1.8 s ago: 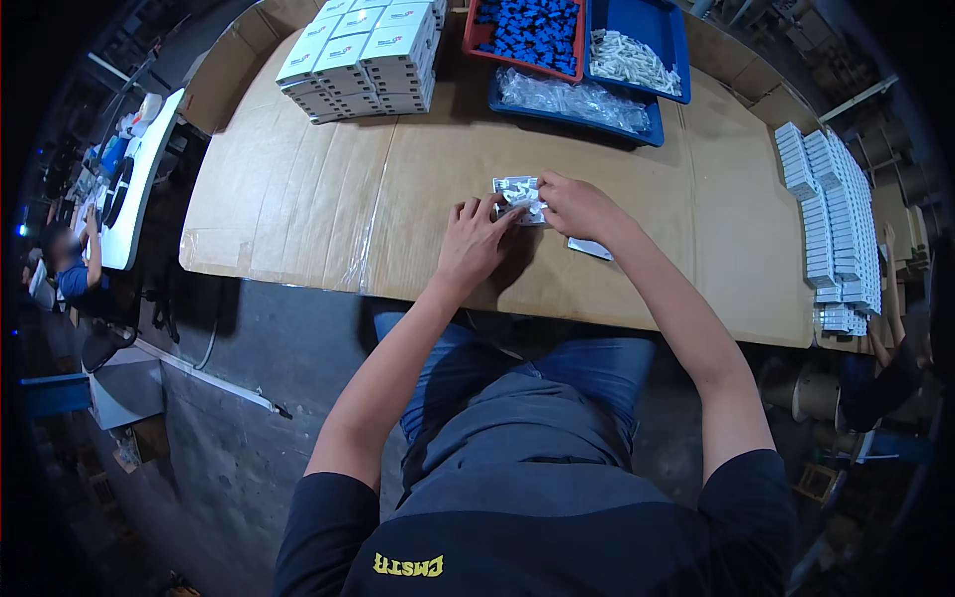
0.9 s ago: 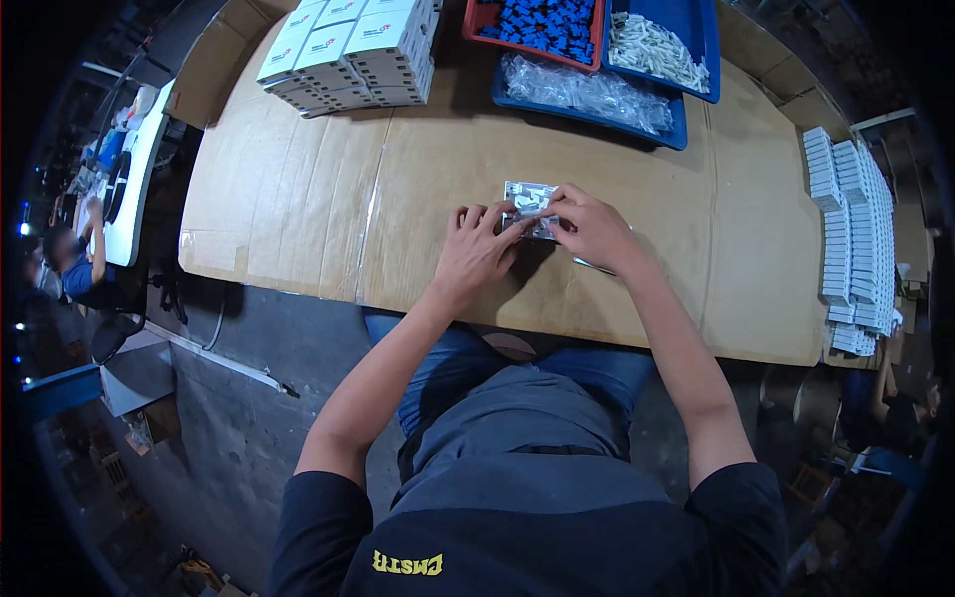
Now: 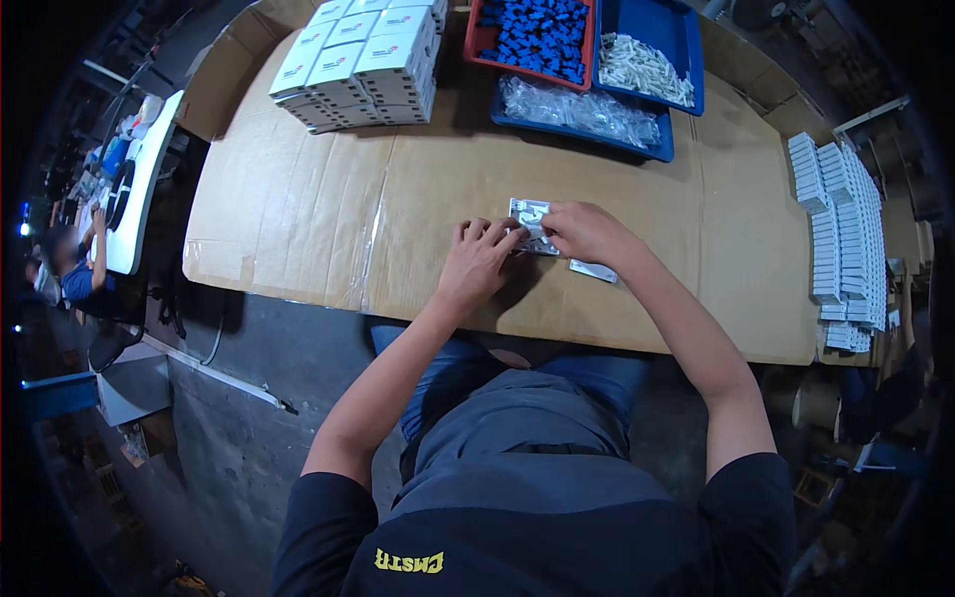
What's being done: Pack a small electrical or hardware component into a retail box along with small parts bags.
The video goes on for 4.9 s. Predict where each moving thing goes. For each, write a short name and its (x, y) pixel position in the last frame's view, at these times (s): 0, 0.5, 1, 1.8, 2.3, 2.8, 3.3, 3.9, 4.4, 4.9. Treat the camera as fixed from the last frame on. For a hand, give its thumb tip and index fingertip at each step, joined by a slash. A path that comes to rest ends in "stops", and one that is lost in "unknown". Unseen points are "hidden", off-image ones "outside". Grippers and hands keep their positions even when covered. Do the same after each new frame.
small blue connector: hidden hidden hidden hidden (590, 7) (638, 35) (566, 183) (527, 216) (526, 219) (533, 201)
right hand: (555, 238)/(555, 235) (556, 249)/(554, 236) (563, 249)/(562, 240) (594, 30)/(594, 23) (589, 13)/(592, 4) (631, 51)/(637, 36) (572, 185)/(567, 171) (528, 228)/(530, 206) (530, 234)/(529, 216) (571, 257)/(576, 217)

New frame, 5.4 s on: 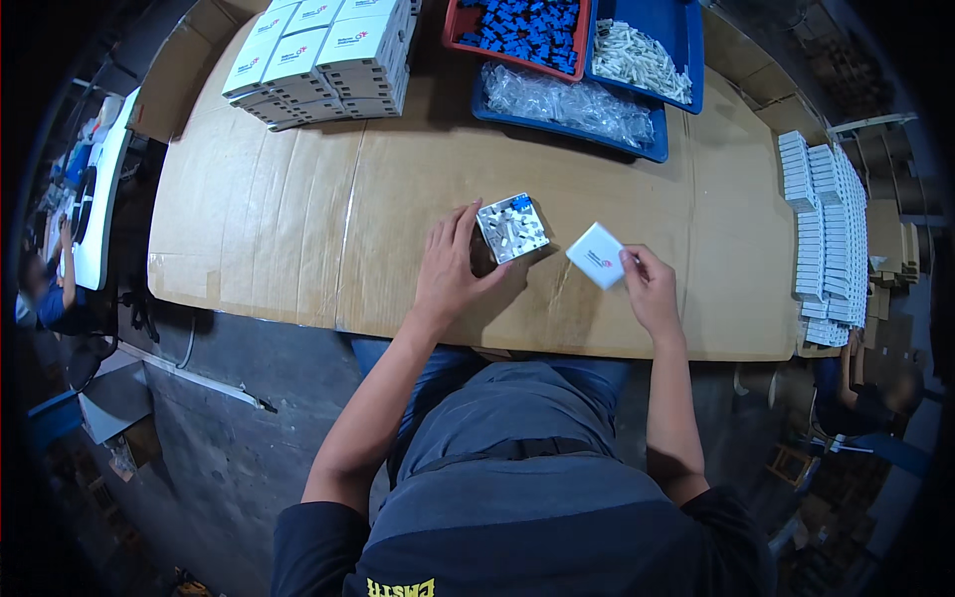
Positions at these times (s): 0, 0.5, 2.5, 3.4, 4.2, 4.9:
white square plastic box base: (512, 228) (477, 258) (540, 292) (529, 300) (534, 293) (530, 290)
white square lid with logo: (598, 255) (595, 253) (551, 292) (538, 298) (547, 295) (553, 302)
small blue connector: (522, 203) (506, 268) (562, 314) hidden hidden hidden
left hand: (505, 265)/(475, 200) (440, 247)/(463, 222) (506, 262)/(550, 260) (503, 263)/(542, 266) (528, 257)/(550, 246) (540, 325)/(535, 261)
right hand: (616, 259)/(618, 252) (581, 273)/(594, 238) (542, 265)/(521, 264) (536, 290)/(520, 264) (538, 310)/(554, 247) (555, 318)/(554, 277)

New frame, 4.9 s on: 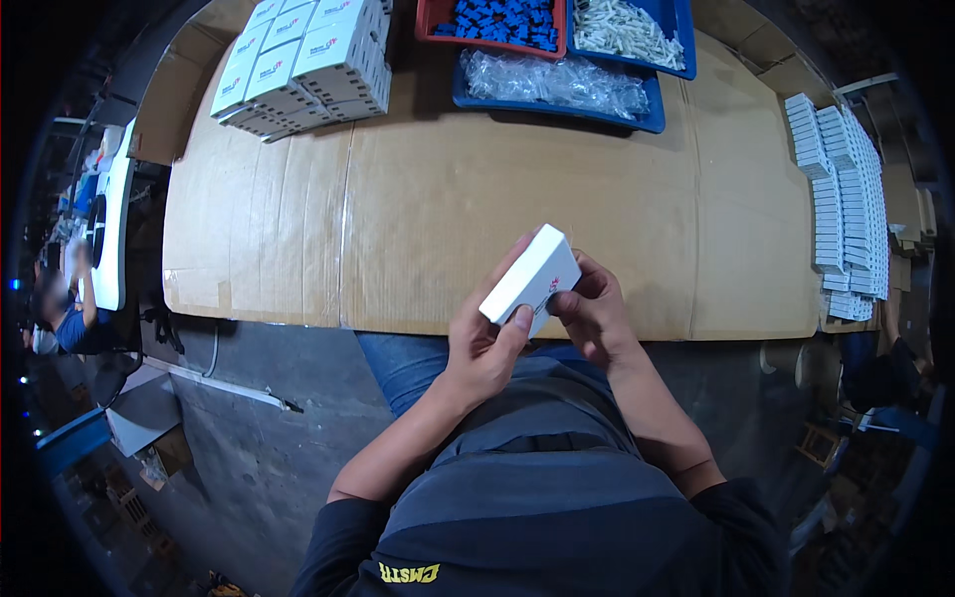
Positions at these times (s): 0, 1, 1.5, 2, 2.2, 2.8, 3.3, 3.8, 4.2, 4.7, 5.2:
white square plastic box base: (524, 276) (540, 255) (536, 289) (535, 293) (538, 271) (529, 288) (534, 270) (521, 249) (556, 231) (647, 213) (753, 217)
white square lid with logo: (542, 287) (533, 279) (537, 310) (538, 311) (535, 288) (535, 305) (525, 290) (544, 257) (547, 226) (638, 207) (752, 212)
small blue connector: hidden (514, 253) (501, 297) (500, 300) (519, 271) (537, 279) (509, 243) hidden hidden hidden hidden
left hand: (532, 311)/(524, 245) (516, 283)/(496, 232) (526, 322)/(513, 280) (528, 323)/(517, 279) (533, 306)/(513, 252) (527, 306)/(515, 269) (496, 276)/(504, 249) (496, 264)/(514, 256) (538, 273)/(521, 231) (550, 285)/(550, 251) (647, 287)/(659, 263)
right hand: (552, 303)/(550, 261) (562, 282)/(560, 242) (551, 331)/(548, 277) (549, 317)/(552, 270) (543, 292)/(550, 234) (537, 309)/(539, 264) (551, 294)/(555, 270) (567, 233)/(563, 204) (539, 260)/(570, 204) (623, 250)/(671, 194) (738, 224)/(766, 215)

